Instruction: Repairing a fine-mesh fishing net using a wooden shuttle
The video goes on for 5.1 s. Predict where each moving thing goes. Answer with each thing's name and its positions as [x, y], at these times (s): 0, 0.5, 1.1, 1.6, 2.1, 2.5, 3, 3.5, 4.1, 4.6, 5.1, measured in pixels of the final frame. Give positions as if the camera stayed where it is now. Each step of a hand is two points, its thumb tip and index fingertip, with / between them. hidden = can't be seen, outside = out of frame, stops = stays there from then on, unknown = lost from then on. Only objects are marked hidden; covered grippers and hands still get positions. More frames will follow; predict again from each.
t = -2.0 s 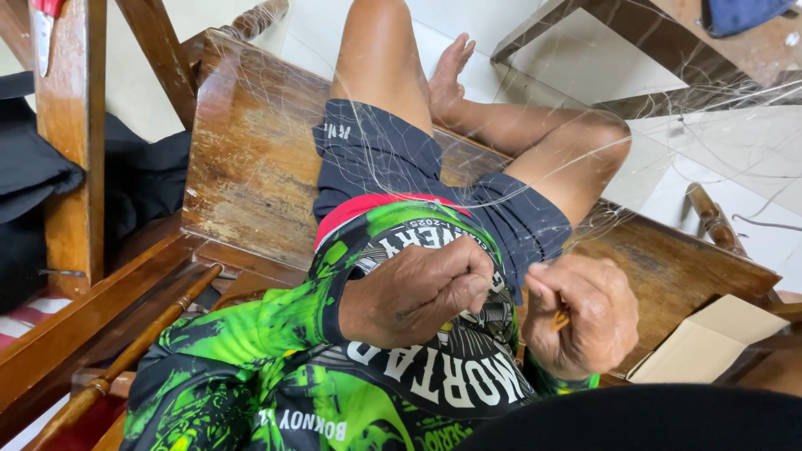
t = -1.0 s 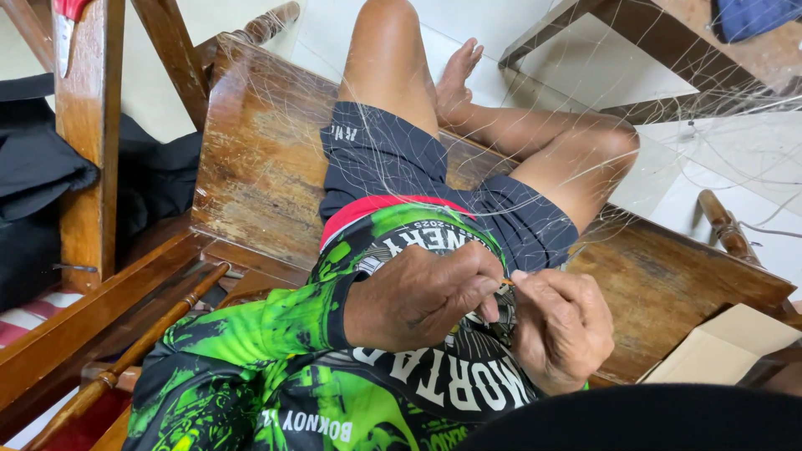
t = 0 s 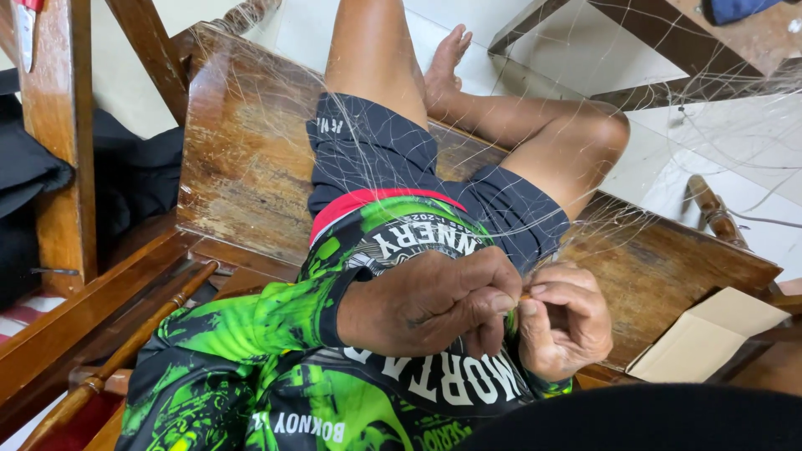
wooden netting shuttle: [523, 298] [551, 318] [566, 314] [583, 359] [601, 351] [615, 345] [633, 326] [641, 325] [655, 330] [631, 342] [593, 339]
fine-mesh fishing net: [495, 169] [505, 171] [505, 174] [511, 168] [513, 165] [525, 150] [543, 150] [547, 152] [552, 150] [546, 148] [539, 154]
left hand: [502, 298]/[503, 309] [496, 296]/[507, 302] [490, 301]/[507, 308] [476, 279]/[497, 285] [499, 268]/[500, 278] [516, 250]/[541, 247] [524, 286]/[520, 291] [524, 277]/[523, 280] [538, 282]/[535, 291] [516, 263]/[519, 267] [498, 253]/[495, 270]
right hand: [529, 298]/[539, 295] [517, 303]/[511, 297] [535, 300]/[530, 296] [550, 343]/[545, 328] [579, 364]/[580, 353] [564, 321]/[557, 305] [589, 292]/[586, 284] [600, 286]/[596, 280] [618, 294]/[611, 285] [612, 308]/[601, 268] [568, 295]/[564, 287]

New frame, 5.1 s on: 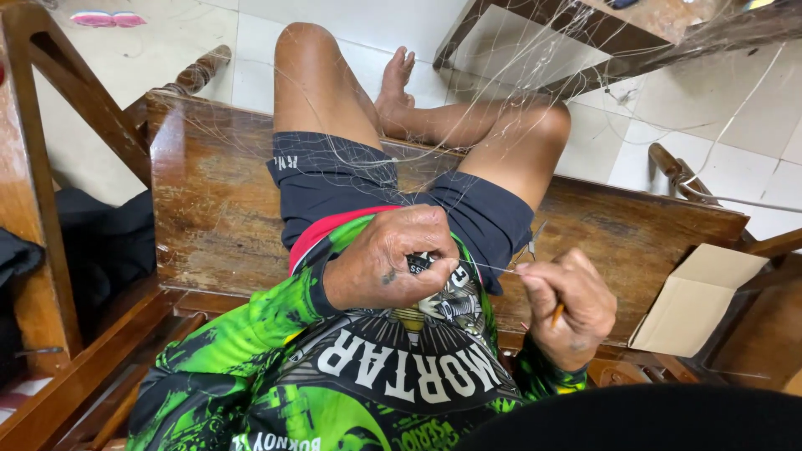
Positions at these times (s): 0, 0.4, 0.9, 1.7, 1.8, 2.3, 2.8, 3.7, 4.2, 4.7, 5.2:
wooden netting shuttle: [556, 314] [520, 298] [500, 307] [563, 304] [563, 300] [529, 312] [497, 324] [567, 281] [517, 241] [570, 272] [631, 300]
fine-mesh fishing net: [470, 150] [463, 152] [450, 158] [449, 159] [448, 160] [458, 162] [452, 161] [459, 152] [452, 138] [477, 139] [489, 147]
left hand: [449, 249]/[449, 266] [465, 266]/[445, 277] [446, 269]/[440, 280] [456, 276]/[434, 289] [453, 274]/[444, 286] [452, 276]/[440, 279] [452, 284]/[436, 290] [467, 289]/[456, 299] [438, 271]/[452, 269] [463, 152]/[466, 91] [319, 21]/[333, 20]
right hand: [525, 277]/[522, 270] [489, 277]/[494, 271] [471, 278]/[468, 279] [524, 275]/[522, 274] [522, 268]/[521, 275] [471, 288]/[468, 244] [466, 290]/[471, 292] [528, 268]/[523, 276] [477, 220]/[472, 231] [527, 263]/[520, 272] [591, 289]/[580, 295]

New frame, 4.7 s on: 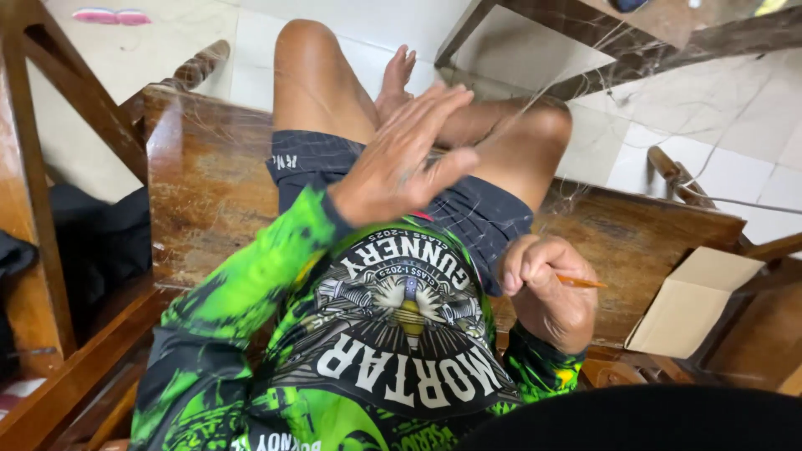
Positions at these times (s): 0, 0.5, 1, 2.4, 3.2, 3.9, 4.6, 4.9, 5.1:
wooden netting shuttle: [574, 281] [635, 310] [713, 343] [590, 294] [571, 278] [571, 280] [579, 291] [575, 280] [580, 282]
fine-mesh fishing net: [482, 144] [496, 153] [514, 184] [486, 182] [460, 169] [454, 171] [451, 168] [452, 170] [461, 175]
left hand: [468, 157]/[472, 94] [325, 22]/[340, 22] [401, 313]/[409, 295] [481, 263]/[488, 279] [451, 231]/[463, 250] [456, 216]/[467, 235] [455, 220]/[466, 238] [438, 199]/[470, 223] [451, 230]/[482, 225]
right hand: [531, 270]/[524, 279] [595, 297]/[583, 303] [675, 334]/[659, 338] [560, 280]/[550, 289] [533, 268]/[527, 277] [535, 273]/[527, 280] [549, 299]/[540, 305] [546, 283]/[538, 292] [549, 282]/[542, 292]

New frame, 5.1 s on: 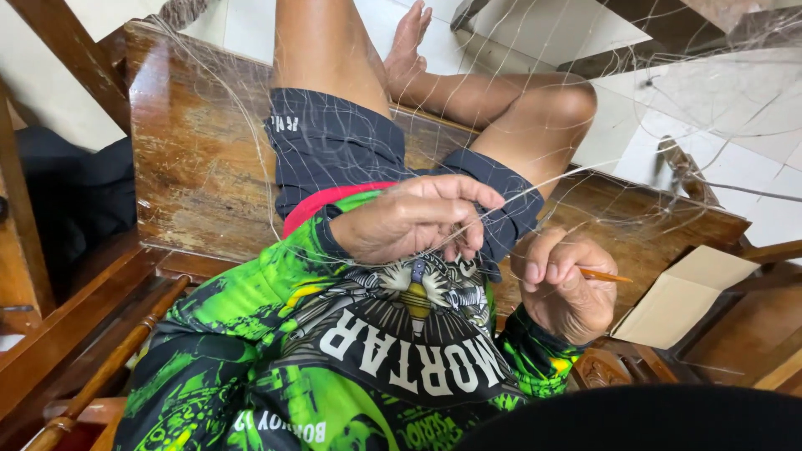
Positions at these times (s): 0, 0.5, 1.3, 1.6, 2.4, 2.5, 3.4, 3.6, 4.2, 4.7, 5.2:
wooden netting shuttle: [599, 276] [595, 281] [601, 264] [629, 275] [610, 258] [616, 253] [651, 284] [628, 263] [627, 261] [656, 279] [663, 288]
fine-mesh fishing net: [482, 150] [491, 155] [484, 153] [481, 157] [474, 151] [476, 150] [487, 148] [488, 144] [488, 148] [492, 148] [500, 148]
left hand: [465, 210]/[498, 206] [490, 261]/[498, 261] [463, 241]/[471, 247] [464, 242]/[472, 248] [453, 245]/[466, 251] [453, 245]/[466, 251] [457, 244]/[468, 250] [457, 247]/[467, 255] [460, 247]/[470, 255] [459, 245]/[471, 251] [458, 243]/[486, 226]
right hand: [567, 273]/[557, 282] [566, 285]/[555, 293] [569, 259]/[554, 265] [597, 274]/[583, 281] [568, 256]/[555, 260] [585, 255]/[572, 260] [626, 288]/[613, 296] [600, 262]/[589, 272] [602, 266]/[590, 274] [635, 298]/[619, 303] [639, 287]/[630, 291]

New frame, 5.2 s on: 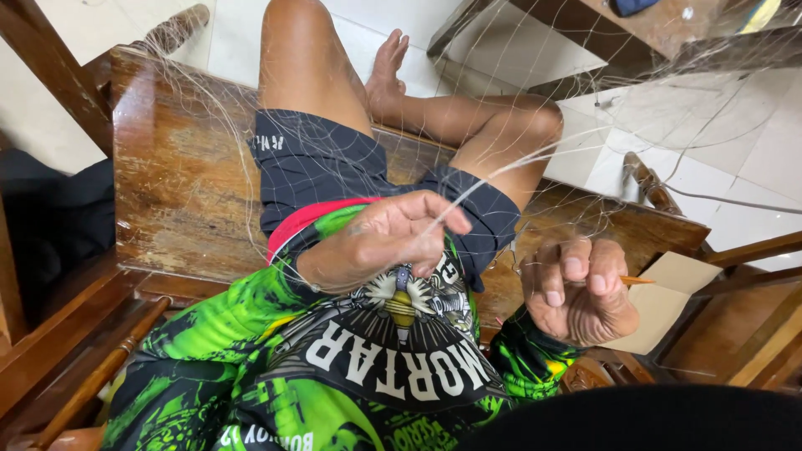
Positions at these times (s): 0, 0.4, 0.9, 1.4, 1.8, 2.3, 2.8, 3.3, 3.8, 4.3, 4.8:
wooden netting shuttle: [629, 281] [643, 290] [645, 298] [666, 300] [657, 298] [657, 299] [651, 295] [628, 290] [608, 269] [593, 259] [610, 256]
fine-mesh fishing net: [476, 157] [473, 160] [491, 151] [496, 163] [492, 159] [500, 168] [512, 171] [515, 174] [489, 165] [482, 166] [475, 164]
left hand: [441, 245]/[466, 230] [446, 237]/[490, 245] [466, 258]/[490, 207] [489, 245]/[497, 253] [482, 235]/[487, 238] [498, 254]/[517, 232] [492, 259]/[489, 260] [496, 274]/[497, 269] [494, 259]/[498, 257] [480, 252]/[488, 244] [464, 231]/[482, 241]
right hand: [608, 281]/[601, 285] [614, 297]/[612, 304] [620, 307]/[616, 310] [639, 305]/[638, 314] [628, 306]/[629, 309] [632, 307]/[627, 313] [615, 302]/[612, 302] [605, 291]/[593, 298] [592, 269]/[585, 273] [575, 260]/[571, 263] [587, 256]/[586, 257]

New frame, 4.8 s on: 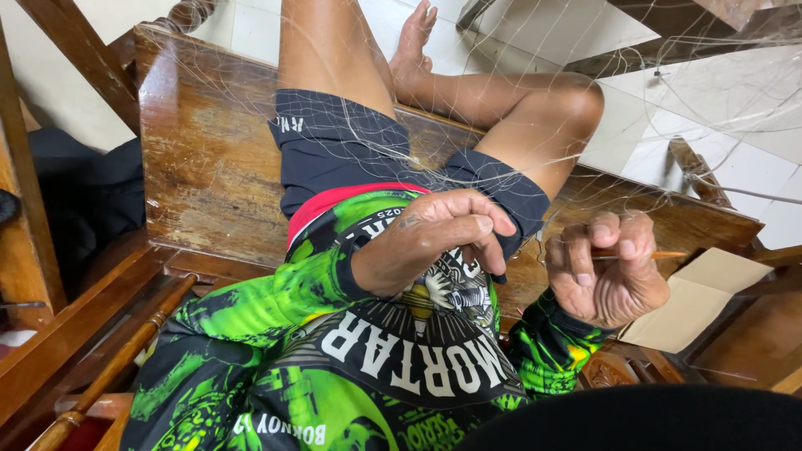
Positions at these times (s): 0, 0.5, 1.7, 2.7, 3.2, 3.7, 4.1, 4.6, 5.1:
wooden netting shuttle: [654, 256] [663, 267] [682, 275] [630, 264] [664, 266] [713, 284] [715, 289] [697, 291] [690, 295]
fine-mesh fishing net: [508, 150] [507, 152] [527, 157] [516, 149] [517, 149] [514, 148] [515, 149] [513, 145] [509, 149]
left hand: [492, 223]/[510, 233] [487, 233]/[499, 232] [515, 251]/[518, 255] [527, 254]/[537, 245] [508, 248]/[527, 248] [488, 228]/[511, 239] [502, 252]/[525, 244] [510, 248]/[520, 252] [504, 266]/[512, 268]
right hand: [626, 254]/[626, 255] [665, 265]/[670, 269] [647, 275]/[643, 278] [606, 261]/[595, 267] [640, 260]/[629, 266] [696, 284]/[689, 281] [681, 281]/[677, 285] [670, 282]/[659, 283] [651, 267]/[639, 262]

